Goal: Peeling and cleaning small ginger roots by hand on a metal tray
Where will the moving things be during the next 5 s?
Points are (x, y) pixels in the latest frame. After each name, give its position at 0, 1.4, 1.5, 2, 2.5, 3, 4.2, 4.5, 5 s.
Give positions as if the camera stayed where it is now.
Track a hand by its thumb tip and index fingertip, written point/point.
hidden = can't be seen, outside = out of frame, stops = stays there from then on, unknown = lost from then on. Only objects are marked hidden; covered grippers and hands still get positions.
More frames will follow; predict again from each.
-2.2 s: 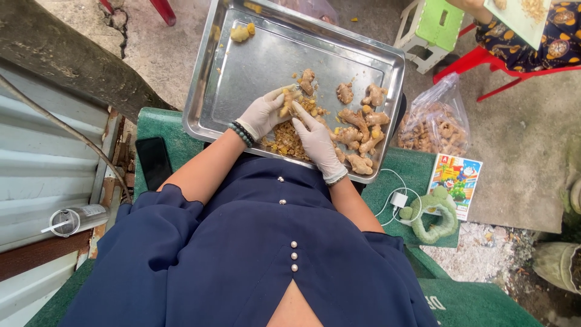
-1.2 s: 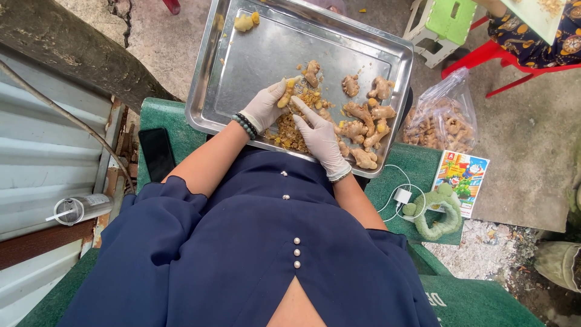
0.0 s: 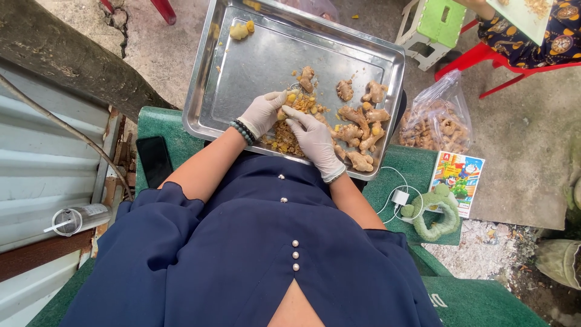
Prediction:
right hand: (284, 120)/(282, 107) (284, 120)/(288, 97) (284, 119)/(286, 99) (293, 113)/(297, 94) (291, 114)/(288, 100) (297, 113)/(302, 93) (291, 111)/(294, 92) (290, 109)/(291, 100) (289, 114)/(291, 100)

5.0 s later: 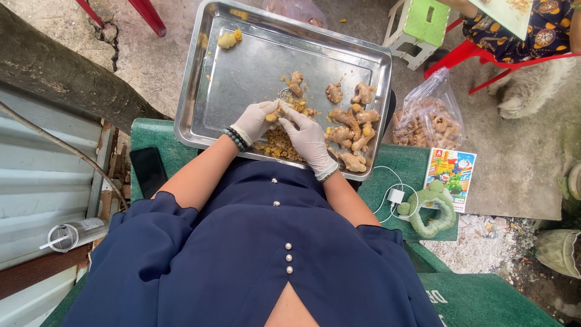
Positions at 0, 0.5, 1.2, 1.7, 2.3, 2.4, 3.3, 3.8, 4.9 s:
partly peeled ginger root: (273, 115) (276, 109) (283, 107) (277, 107) (280, 112) stops
left hand: (281, 101)/(281, 108) (277, 96)/(282, 102) (279, 99)/(284, 95) (277, 91)/(287, 87) (277, 98)/(284, 96) stops
right hand: (279, 118)/(281, 104) (290, 110)/(294, 95) (297, 111)/(296, 96) (277, 122)/(279, 104) (277, 121)/(274, 111) (283, 121)/(280, 110) (280, 118)/(278, 108) (277, 120)/(275, 109) (288, 119)/(284, 105)

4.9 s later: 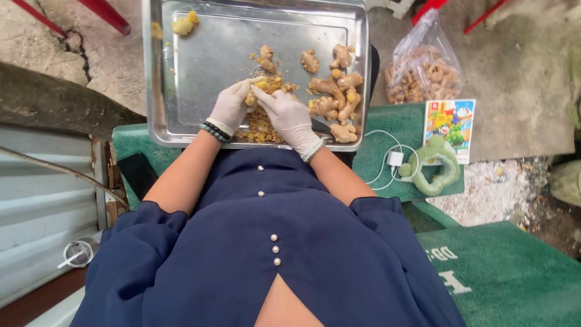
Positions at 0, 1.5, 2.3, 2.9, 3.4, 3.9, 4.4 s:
right hand: (261, 102)/(252, 87) (261, 96)/(255, 82) (259, 98)/(253, 82) (255, 99)/(253, 82) (264, 93)/(265, 73) (267, 88)/(266, 77) (264, 96)/(262, 77)

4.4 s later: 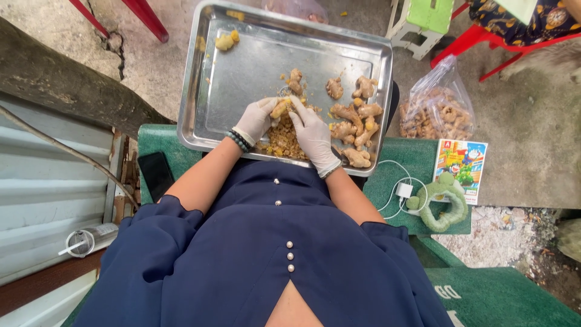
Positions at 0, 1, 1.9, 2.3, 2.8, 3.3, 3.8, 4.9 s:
small black-handled knife: (334, 152) (345, 86) hidden hidden (311, 154) (310, 155) hidden hidden
left hand: (276, 98)/(284, 98) (283, 101)/(286, 93) (281, 101)/(285, 92) (281, 102)/(285, 92) (284, 104)/(287, 92) (276, 93)/(283, 92) (273, 90)/(283, 85) (274, 94)/(287, 95)
right hand: (291, 113)/(291, 96) (334, 96)/(339, 77) (286, 105)/(291, 90) (287, 107)/(292, 90) (291, 105)/(290, 95) (289, 109)/(289, 97) (299, 107)/(300, 94) (289, 113)/(294, 99)

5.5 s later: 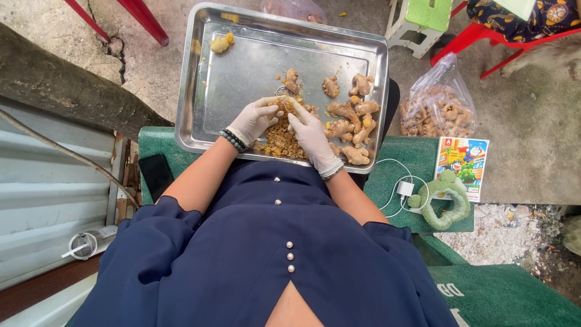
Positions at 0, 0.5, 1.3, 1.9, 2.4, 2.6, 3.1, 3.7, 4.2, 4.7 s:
partly peeled ginger root: (284, 106) (280, 106) (270, 108) (270, 109) (273, 109) (274, 106) (270, 108) stops
left hand: (279, 106)/(281, 98) (281, 108)/(280, 99) (268, 92)/(269, 99) (268, 93)/(269, 100) (268, 93)/(274, 97) (269, 96)/(277, 95) (262, 90)/(280, 93) (259, 89)/(279, 90) (261, 90)/(277, 97) (258, 86)/(278, 96)
right hand: (289, 114)/(294, 101) (286, 117)/(289, 103) (272, 122)/(276, 103) (275, 121)/(273, 107) (276, 122)/(279, 101) (278, 125)/(278, 106) (276, 129)/(274, 110) (273, 130)/(272, 110) (273, 130)/(270, 111) (274, 119)/(268, 107)

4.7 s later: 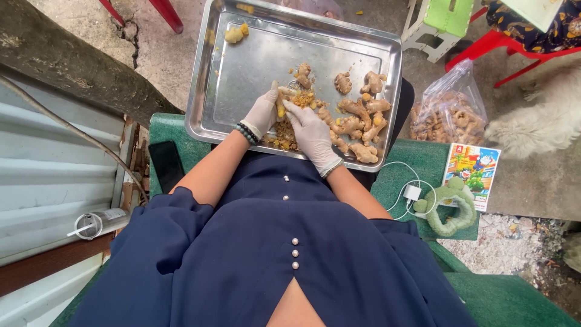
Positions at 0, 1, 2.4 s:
partly peeled ginger root: (281, 104) (290, 99) (295, 100)
left hand: (274, 81)/(294, 92) (285, 98)/(289, 83) (299, 112)/(294, 88)
right hand: (288, 114)/(283, 103) (289, 114)/(299, 93) (297, 107)/(305, 95)

